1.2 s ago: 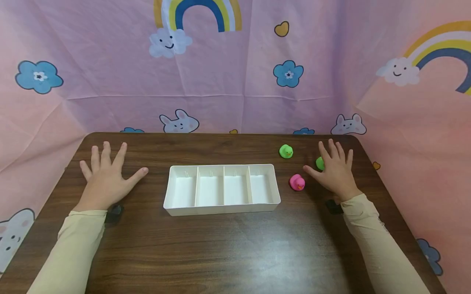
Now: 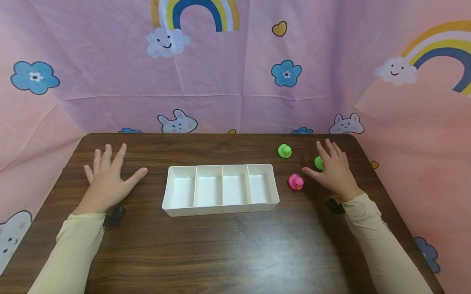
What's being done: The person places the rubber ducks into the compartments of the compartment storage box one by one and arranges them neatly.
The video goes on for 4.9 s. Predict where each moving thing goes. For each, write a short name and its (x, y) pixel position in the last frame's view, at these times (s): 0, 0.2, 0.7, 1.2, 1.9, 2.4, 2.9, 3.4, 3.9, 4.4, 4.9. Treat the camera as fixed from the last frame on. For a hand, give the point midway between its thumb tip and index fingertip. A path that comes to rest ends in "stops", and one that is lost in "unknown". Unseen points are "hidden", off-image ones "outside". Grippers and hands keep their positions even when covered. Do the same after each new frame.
left hand: (127, 157) (128, 157) (130, 156) (138, 157) (161, 175) stops
right hand: (302, 155) (303, 156) (302, 157) (297, 161) (289, 178) stops

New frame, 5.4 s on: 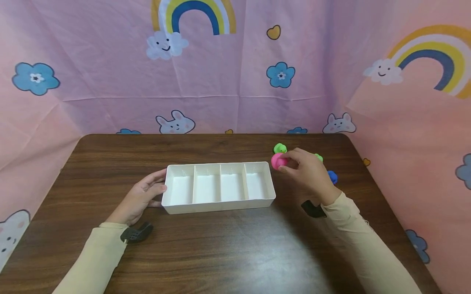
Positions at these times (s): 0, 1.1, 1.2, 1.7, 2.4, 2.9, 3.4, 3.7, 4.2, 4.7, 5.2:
pink rubber duck: (279, 162) (185, 173) (182, 176) (179, 187) stops
right hand: (272, 164) (178, 177) (173, 179) (171, 187) (173, 188) (171, 186) (223, 161) (276, 154) (315, 170) (322, 178) (321, 178)

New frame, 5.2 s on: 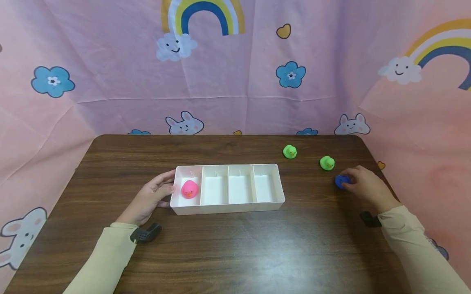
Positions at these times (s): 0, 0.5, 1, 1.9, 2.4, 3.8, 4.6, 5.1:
blue rubber duck: (342, 181) (340, 179) (339, 181) (339, 180) (339, 181) (271, 158) (220, 176) (215, 181)
right hand: (333, 181) (333, 180) (332, 180) (331, 179) (332, 179) (265, 160) (213, 176) (206, 181)

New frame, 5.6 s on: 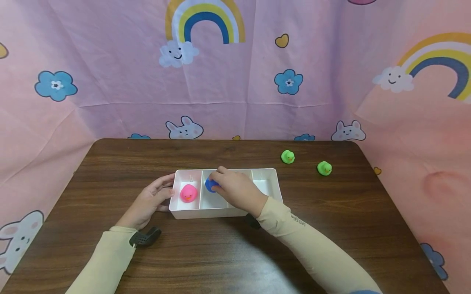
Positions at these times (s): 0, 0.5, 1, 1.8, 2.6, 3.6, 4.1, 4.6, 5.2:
right hand: (204, 185) (203, 188) (203, 190) (205, 192) (205, 191) (283, 157) (314, 161) (316, 167) (316, 168)

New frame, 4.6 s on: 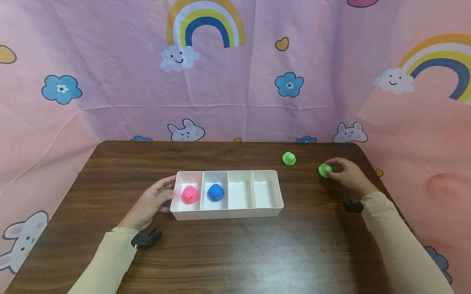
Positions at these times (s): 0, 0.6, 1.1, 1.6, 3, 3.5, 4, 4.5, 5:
green rubber duck: (325, 170) (325, 171) (324, 171) (324, 171) (297, 164) (277, 168) (259, 173) (242, 178) (239, 186)
right hand: (317, 169) (318, 169) (318, 170) (318, 170) (291, 165) (272, 170) (255, 177) (236, 182) (233, 189)

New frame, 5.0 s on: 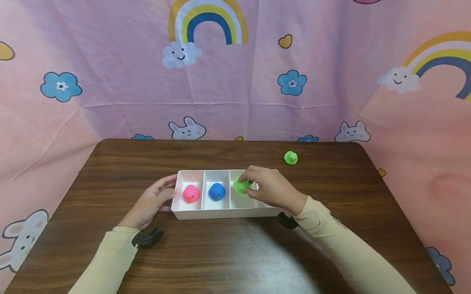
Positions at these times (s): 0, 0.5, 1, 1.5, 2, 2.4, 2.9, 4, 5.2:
right hand: (235, 188) (234, 191) (233, 193) (232, 192) (232, 193) (236, 187) (258, 172) (290, 159) (284, 157)

